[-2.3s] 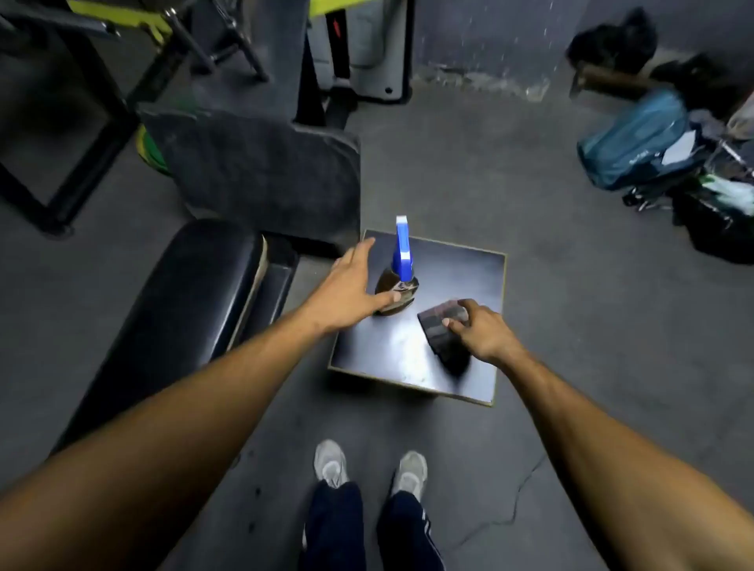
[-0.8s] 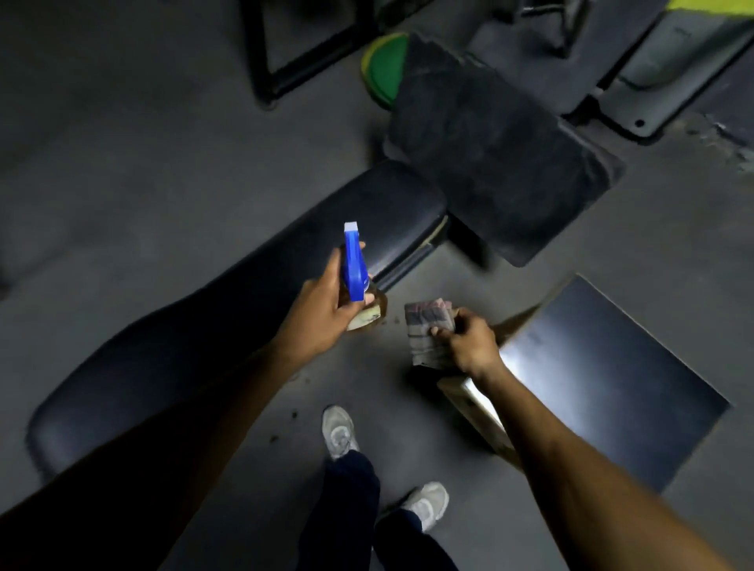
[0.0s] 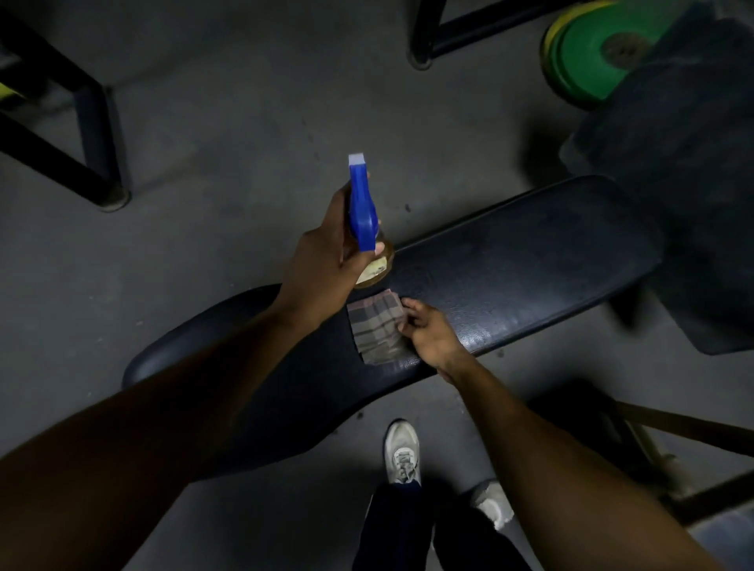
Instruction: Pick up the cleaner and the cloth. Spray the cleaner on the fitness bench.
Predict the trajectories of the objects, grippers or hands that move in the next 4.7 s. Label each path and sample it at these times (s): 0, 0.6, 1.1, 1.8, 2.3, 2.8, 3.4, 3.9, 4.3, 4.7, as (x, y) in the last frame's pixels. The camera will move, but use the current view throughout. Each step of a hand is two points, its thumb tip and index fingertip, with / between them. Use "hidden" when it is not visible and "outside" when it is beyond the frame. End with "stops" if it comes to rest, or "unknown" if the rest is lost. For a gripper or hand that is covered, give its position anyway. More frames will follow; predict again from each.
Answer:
spray bottle with blue nozzle: (368, 239) (606, 259) outside (637, 319) (612, 313) (601, 344) (592, 361) (548, 346) (535, 353) (567, 397)
folded grey checked cloth: (379, 327) (355, 316) stops
left hand: (379, 244)/(358, 181) (621, 274)/(624, 187) outside (573, 263)/(570, 221) (541, 283)/(545, 228) (541, 283)/(544, 228) (520, 294)/(514, 239) (492, 304)/(482, 247) (489, 306)/(480, 249) (485, 311)/(472, 257)
right hand: (402, 327)/(397, 306) (580, 292)/(614, 205) (732, 307)/outside (631, 276)/(635, 269) (615, 268)/(615, 272) (593, 311)/(599, 311) (591, 323)/(594, 324) (539, 312)/(548, 304) (522, 324)/(530, 317) (553, 366)/(558, 353)

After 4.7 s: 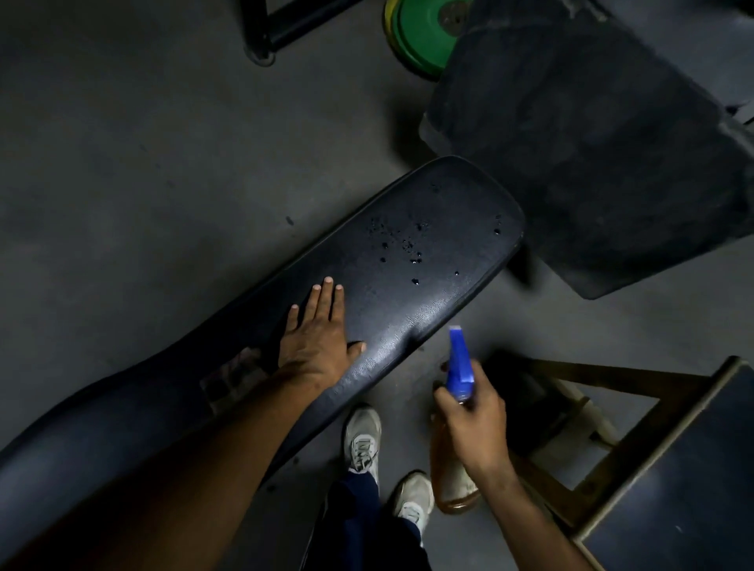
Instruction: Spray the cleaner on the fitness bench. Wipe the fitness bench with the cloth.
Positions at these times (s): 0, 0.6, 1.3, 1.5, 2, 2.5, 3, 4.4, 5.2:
spray bottle with blue nozzle: (456, 424) (429, 449) (386, 455) (381, 450) (346, 445) (168, 504) outside outside outside
folded grey checked cloth: (234, 379) (234, 379) (288, 374) (289, 376) (275, 375) (272, 367) stops
left hand: (365, 338)/(334, 281) (328, 383)/(288, 329) (297, 390)/(256, 334) (295, 395)/(256, 338) (287, 406)/(236, 338) (182, 483)/(103, 444) outside outside (260, 446)/(202, 397)
right hand: (435, 392)/(439, 373) (404, 415)/(412, 393) (358, 422)/(370, 401) (349, 417)/(361, 397) (309, 413)/(325, 394) (105, 507)/(115, 473) outside (118, 523)/(122, 451) (293, 385)/(267, 368)

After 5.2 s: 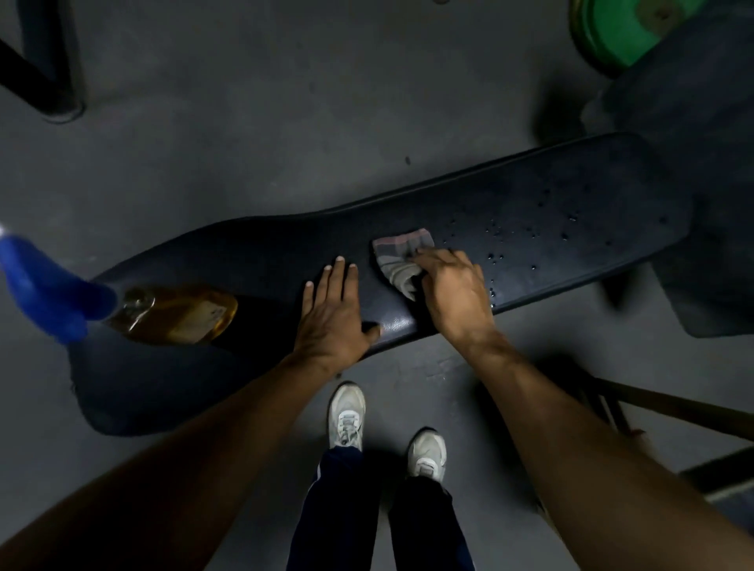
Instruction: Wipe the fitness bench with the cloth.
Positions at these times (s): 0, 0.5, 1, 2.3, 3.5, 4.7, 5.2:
folded grey checked cloth: (404, 261) (578, 260) (687, 233) (614, 166) (643, 197) (581, 240) (618, 225)
left hand: (382, 323)/(348, 260) (468, 295)/(459, 224) (590, 252)/(592, 190) (584, 205)/(570, 148) (554, 204)/(544, 150) (545, 225)/(525, 162) (540, 232)/(521, 171)
right hand: (435, 280)/(413, 257) (601, 269)/(587, 250) (721, 246)/(720, 221) (606, 181)/(616, 149) (623, 204)/(642, 179) (571, 256)/(580, 224) (595, 232)/(611, 208)

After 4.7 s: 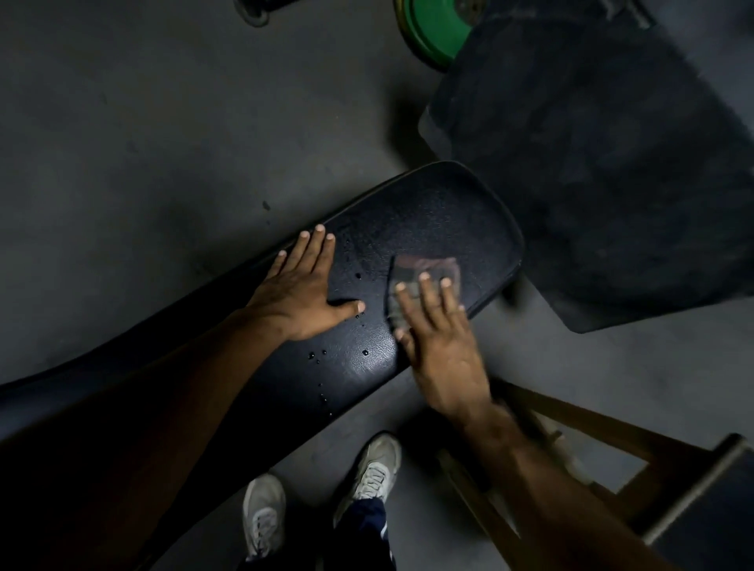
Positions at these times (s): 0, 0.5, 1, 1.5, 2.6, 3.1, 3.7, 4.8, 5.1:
folded grey checked cloth: (424, 291) (454, 276) (419, 273) (353, 282) (313, 391) (280, 440) (162, 372) (224, 349) (149, 476)
left hand: (363, 302)/(327, 230) (359, 313)/(325, 241) (304, 333)/(267, 269) (302, 333)/(266, 267) (296, 360)/(263, 288) (274, 371)/(253, 312) (216, 400)/(178, 341) (201, 404)/(148, 352) (185, 400)/(147, 357)
right hand: (403, 329)/(407, 286) (423, 293)/(437, 258) (408, 296)/(414, 259) (360, 307)/(359, 265) (331, 403)/(327, 354) (303, 440)/(302, 387) (224, 356)/(222, 309) (268, 346)/(268, 301) (231, 460)/(220, 408)

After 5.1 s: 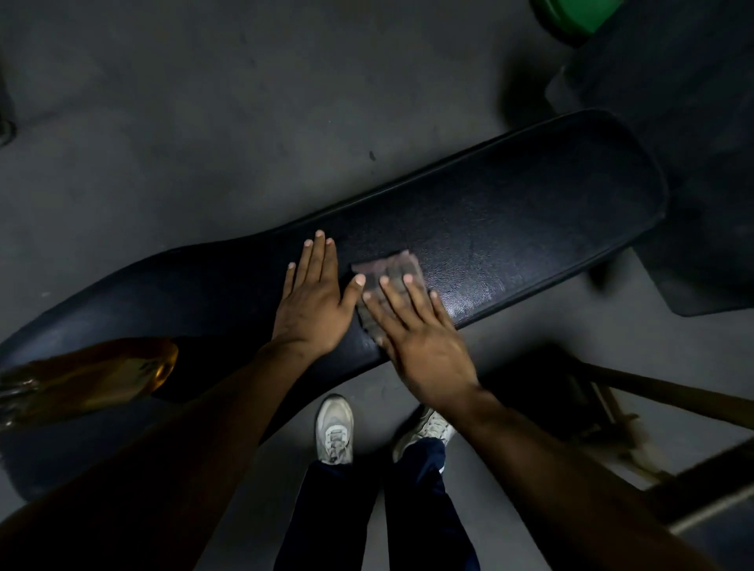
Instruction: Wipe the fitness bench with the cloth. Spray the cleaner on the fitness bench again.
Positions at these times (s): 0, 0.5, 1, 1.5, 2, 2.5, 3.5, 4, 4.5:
spray bottle with blue nozzle: (73, 381) (73, 381) (73, 381) (73, 381) (73, 381) (73, 381) (73, 381) (190, 360) (422, 403)
folded grey checked cloth: (389, 291) (437, 256) (382, 256) (377, 282) (520, 208) (554, 209) (551, 223) stops
left hand: (357, 275)/(325, 237) (359, 286)/(325, 243) (348, 309)/(324, 264) (342, 328)/(318, 280) (427, 288)/(394, 242) (439, 295)/(401, 250) (158, 527)/(118, 462) (180, 502)/(125, 463) (312, 406)/(260, 360)
right hand: (384, 334)/(376, 292) (411, 290)/(418, 249) (366, 293)/(362, 250) (388, 316)/(367, 288) (546, 242)/(524, 204) (524, 275)/(524, 230) outside (86, 408)/(114, 346) (394, 410)/(386, 384)

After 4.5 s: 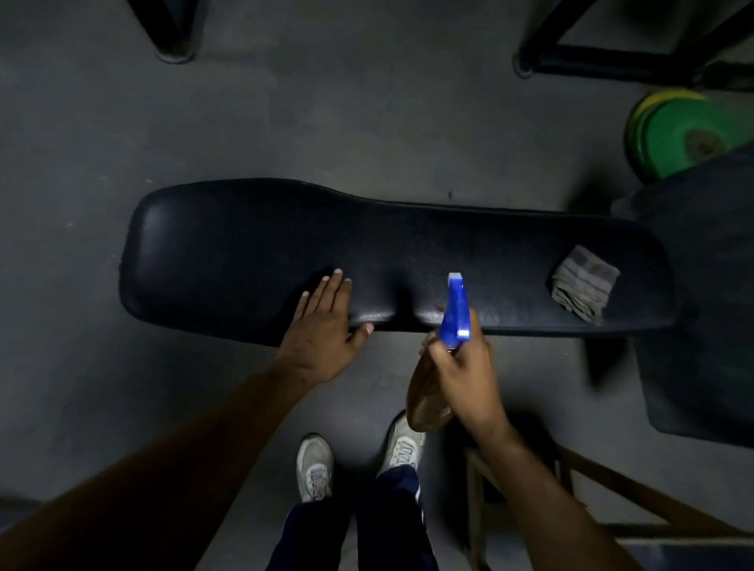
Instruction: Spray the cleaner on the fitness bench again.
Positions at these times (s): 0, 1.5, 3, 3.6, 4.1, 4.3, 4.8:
spray bottle with blue nozzle: (441, 359) (422, 376) (361, 357) (333, 383) (364, 329) (338, 315) (290, 320)
left hand: (368, 320)/(344, 274) (329, 329)/(299, 290) (265, 328)/(230, 295) (242, 333)/(202, 299) (223, 323)/(182, 292) (218, 318)/(179, 288) (192, 318)/(151, 289)
right hand: (431, 340)/(436, 317) (393, 348)/(399, 335) (317, 338)/(324, 326) (288, 375)/(294, 367) (316, 301)/(328, 300) (284, 296)/(292, 286) (227, 302)/(236, 292)

